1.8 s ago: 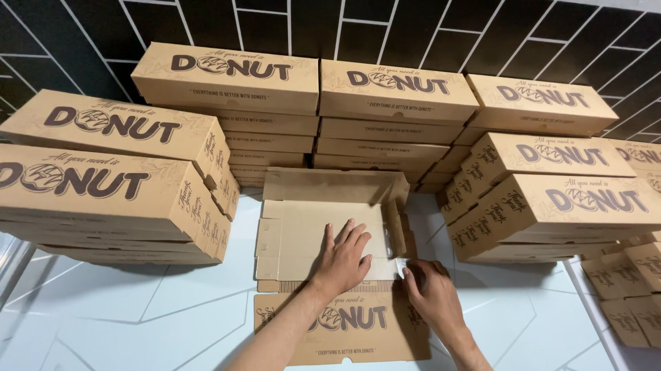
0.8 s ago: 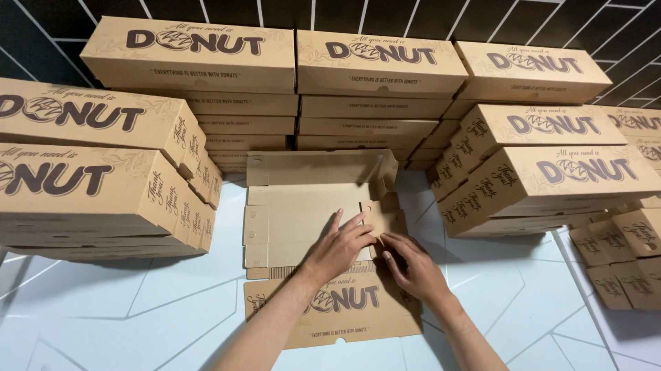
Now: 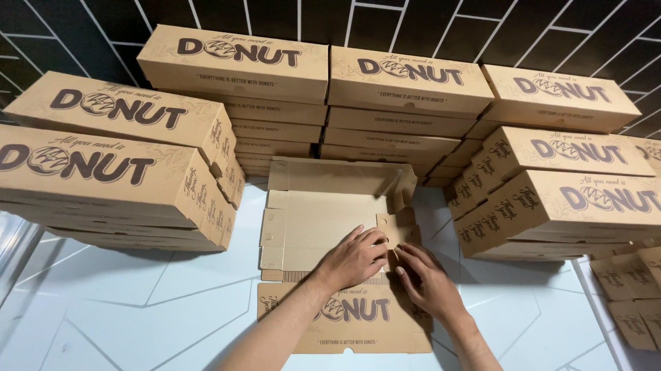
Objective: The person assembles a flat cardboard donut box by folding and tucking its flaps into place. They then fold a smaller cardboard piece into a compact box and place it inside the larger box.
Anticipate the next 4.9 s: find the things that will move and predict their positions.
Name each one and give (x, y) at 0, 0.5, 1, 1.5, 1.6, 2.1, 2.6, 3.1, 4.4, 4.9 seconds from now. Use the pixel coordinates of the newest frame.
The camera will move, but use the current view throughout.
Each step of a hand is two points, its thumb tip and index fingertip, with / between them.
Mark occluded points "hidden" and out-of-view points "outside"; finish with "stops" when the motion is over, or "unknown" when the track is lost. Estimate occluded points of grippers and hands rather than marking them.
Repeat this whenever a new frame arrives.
brown cardboard donut box: (337, 218) (337, 215) (342, 226) (349, 241) (349, 240) (342, 244) (339, 246) (339, 249) (344, 244) (341, 241)
left hand: (384, 260)/(383, 255) (380, 259)/(389, 245) (363, 226)/(366, 212) (303, 193)/(288, 182) (304, 194)/(292, 182) (294, 204)/(303, 181) (292, 205)/(301, 186) (299, 203)/(304, 190) (306, 200)/(296, 178) (304, 203)/(286, 182)
right hand: (399, 272)/(397, 249) (398, 275)/(394, 265) (387, 279)/(389, 249) (365, 277)/(367, 247) (338, 259)/(339, 230) (308, 207)/(314, 180) (306, 209)/(307, 181) (307, 209)/(306, 189) (327, 208)/(320, 177) (319, 215)/(316, 193)

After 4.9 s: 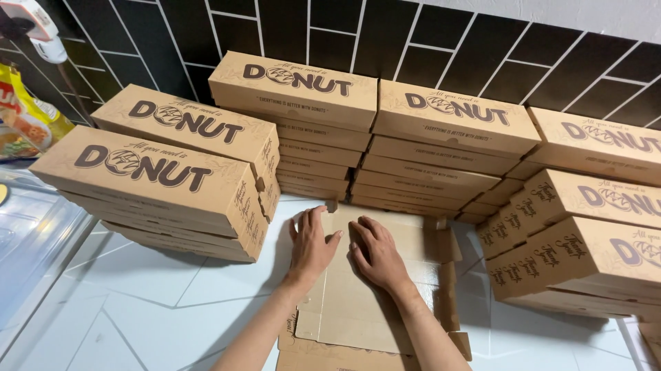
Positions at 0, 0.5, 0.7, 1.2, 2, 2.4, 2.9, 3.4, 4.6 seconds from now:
brown cardboard donut box: (374, 276) (376, 277) (377, 277) (375, 276) (375, 276) (373, 275) (373, 272) (378, 255) (375, 255)
left hand: (340, 233)/(324, 209) (341, 249)/(340, 226) (337, 248)/(339, 236) (332, 246)/(340, 233) (339, 241)/(337, 239) (340, 244)/(338, 246) (341, 214)/(334, 211) (336, 201)/(340, 188) (332, 252)/(335, 242)
right hand: (354, 246)/(353, 223) (356, 252)/(346, 232) (357, 248)/(349, 229) (353, 255)/(345, 234) (349, 249)/(352, 250) (350, 246)/(353, 247) (351, 283)/(352, 257) (352, 260)/(356, 240) (349, 269)/(343, 231)

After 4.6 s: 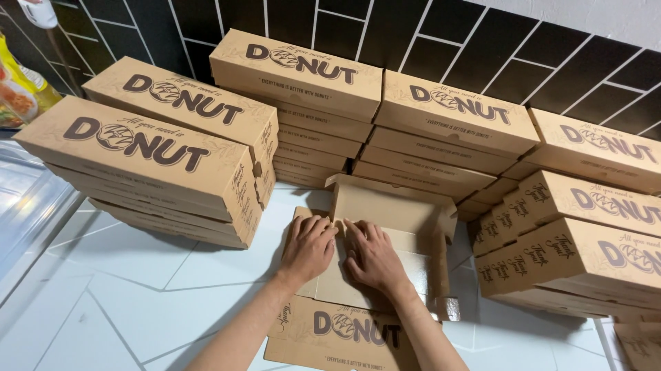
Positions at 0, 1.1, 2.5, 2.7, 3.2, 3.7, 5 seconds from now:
brown cardboard donut box: (376, 247) (377, 246) (376, 246) (377, 247) (376, 243) (382, 241) (383, 231)
left hand: (332, 242)/(336, 233) (335, 244)/(333, 226) (329, 242)/(333, 228) (330, 242)/(331, 237) (329, 233)/(328, 228) (325, 201)/(324, 201) (339, 251)/(330, 215)
right hand: (350, 259)/(345, 222) (343, 262)/(334, 231) (344, 259)/(336, 236) (344, 257)/(338, 236) (354, 262)/(355, 251) (357, 296)/(356, 264) (354, 271)/(355, 242)

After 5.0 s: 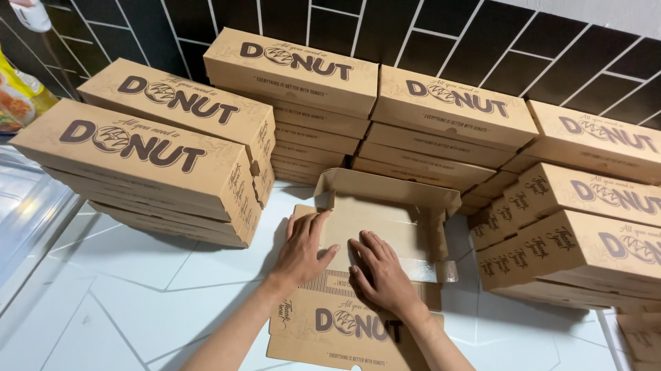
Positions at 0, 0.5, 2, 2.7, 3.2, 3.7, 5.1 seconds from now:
left hand: (337, 247)/(328, 212) (338, 252)/(336, 229) (305, 256)/(308, 245) (321, 262)/(327, 253) (322, 264)/(325, 257) (319, 265)/(330, 261) (339, 272)/(338, 249)
right hand: (352, 268)/(352, 239) (339, 247)/(338, 217) (347, 264)/(345, 246) (346, 285)/(331, 261) (338, 280)/(330, 266) (339, 286)/(331, 275) (405, 244)/(394, 251)

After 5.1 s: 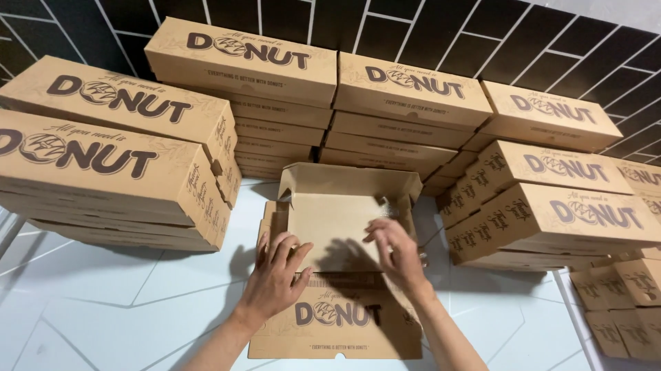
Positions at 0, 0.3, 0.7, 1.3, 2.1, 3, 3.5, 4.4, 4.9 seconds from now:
brown cardboard donut box: (346, 221) (352, 218) (348, 228) (326, 253) (324, 252) (329, 249) (325, 250) (331, 253) (342, 246)
left hand: (312, 270)/(309, 246) (297, 263)/(293, 261) (327, 266)/(315, 254) (398, 227)/(385, 226) (394, 235)/(389, 227) (395, 233)/(381, 255) (394, 231)/(395, 220) (379, 223)/(375, 216) (397, 227)/(393, 216)
right hand: (375, 234)/(365, 242) (420, 194)/(431, 185) (426, 192)/(421, 185) (414, 224)/(409, 217) (406, 230)/(398, 222) (411, 235)/(405, 222) (404, 238)/(395, 219) (390, 257)/(395, 202) (396, 247)/(410, 191)

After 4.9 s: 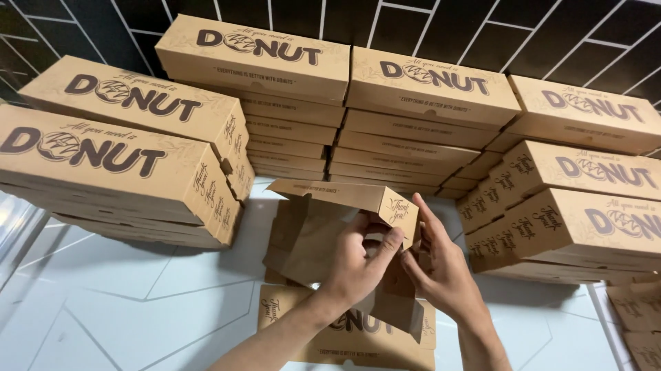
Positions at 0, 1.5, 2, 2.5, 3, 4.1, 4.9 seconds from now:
brown cardboard donut box: (346, 247) (340, 238) (335, 237) (320, 244) (332, 239) (321, 235) (322, 235)
left hand: (400, 230)/(398, 218) (385, 224)/(386, 217) (392, 232)/(390, 221) (408, 263)/(407, 245) (392, 240)/(390, 220) (393, 244)/(388, 219) (404, 248)/(403, 245)
right hand: (401, 250)/(417, 192) (397, 263)/(386, 223) (415, 245)/(421, 243) (418, 244)/(411, 235) (409, 249)/(404, 233) (402, 251)/(398, 230) (403, 252)/(411, 220)

